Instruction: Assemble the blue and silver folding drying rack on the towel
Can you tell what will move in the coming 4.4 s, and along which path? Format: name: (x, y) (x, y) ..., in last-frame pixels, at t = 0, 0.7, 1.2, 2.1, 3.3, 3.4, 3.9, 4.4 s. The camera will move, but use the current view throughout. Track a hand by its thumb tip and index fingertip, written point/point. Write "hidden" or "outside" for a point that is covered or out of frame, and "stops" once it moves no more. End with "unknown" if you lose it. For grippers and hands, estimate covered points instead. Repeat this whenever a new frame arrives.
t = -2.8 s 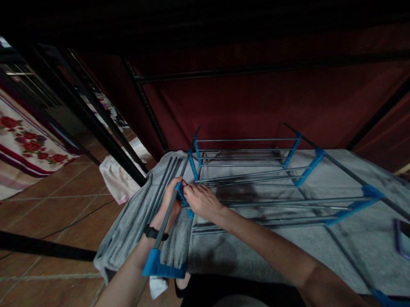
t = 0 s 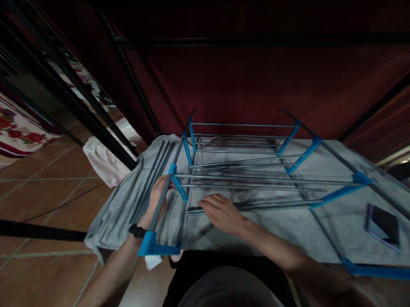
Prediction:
blue and silver drying rack: (250, 179) (243, 174) (243, 175) (247, 177) stops
silver metal rod: (251, 206) (246, 205) (242, 200) (246, 202) stops
right hand: (206, 210)/(198, 206) (220, 211)/(217, 210) (217, 201)/(214, 201) (214, 198)/(214, 198) (214, 198)/(213, 199) (214, 197)/(213, 199) (212, 210)/(208, 205) (216, 205)/(208, 205)

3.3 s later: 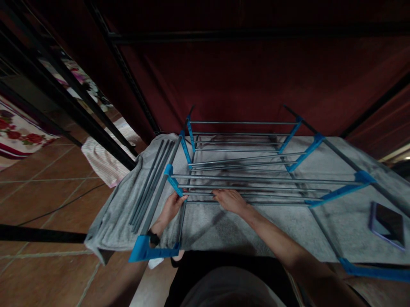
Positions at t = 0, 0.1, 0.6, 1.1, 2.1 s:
left hand: (188, 196)/(186, 194) (188, 196)/(186, 193) (187, 204)/(185, 198) (187, 202)/(185, 198) (190, 202)/(186, 201)
right hand: (214, 197)/(213, 199) (214, 197)/(213, 198) (212, 209)/(208, 205) (216, 204)/(208, 204) (216, 204)/(207, 203)

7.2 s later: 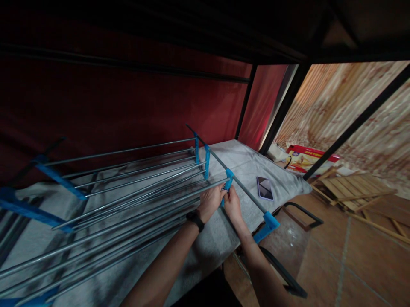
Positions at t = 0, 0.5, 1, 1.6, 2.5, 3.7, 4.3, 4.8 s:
blue and silver drying rack: (157, 200) (157, 201) (156, 199) (155, 200) (155, 201) (162, 206) (158, 208) (153, 210)
left hand: (224, 192)/(224, 187) (225, 192)/(224, 187) (224, 191)/(222, 189) (224, 191)/(221, 194) (223, 193)/(221, 193) (113, 285)/(118, 261) unknown
right hand: (225, 193)/(222, 186) (225, 193)/(222, 186) (225, 192)/(221, 187) (225, 193)/(221, 189) (223, 194)/(220, 189) (221, 202)/(222, 201) unknown

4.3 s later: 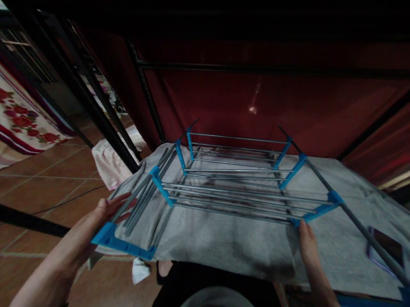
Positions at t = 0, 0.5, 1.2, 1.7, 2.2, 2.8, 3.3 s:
left hand: (107, 196)/(127, 196) (157, 192)/(168, 191) (162, 196)/(171, 194) (165, 195)/(170, 195) (149, 170)/(158, 171) (160, 171)/(164, 177) (163, 172)/(164, 174)

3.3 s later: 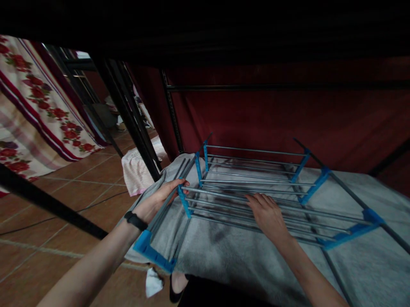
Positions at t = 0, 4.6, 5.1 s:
blue and silver drying rack: (253, 200) (246, 205) (244, 204)
right hand: (249, 202)/(245, 197) (326, 260)/(329, 254) (323, 261)/(328, 256)

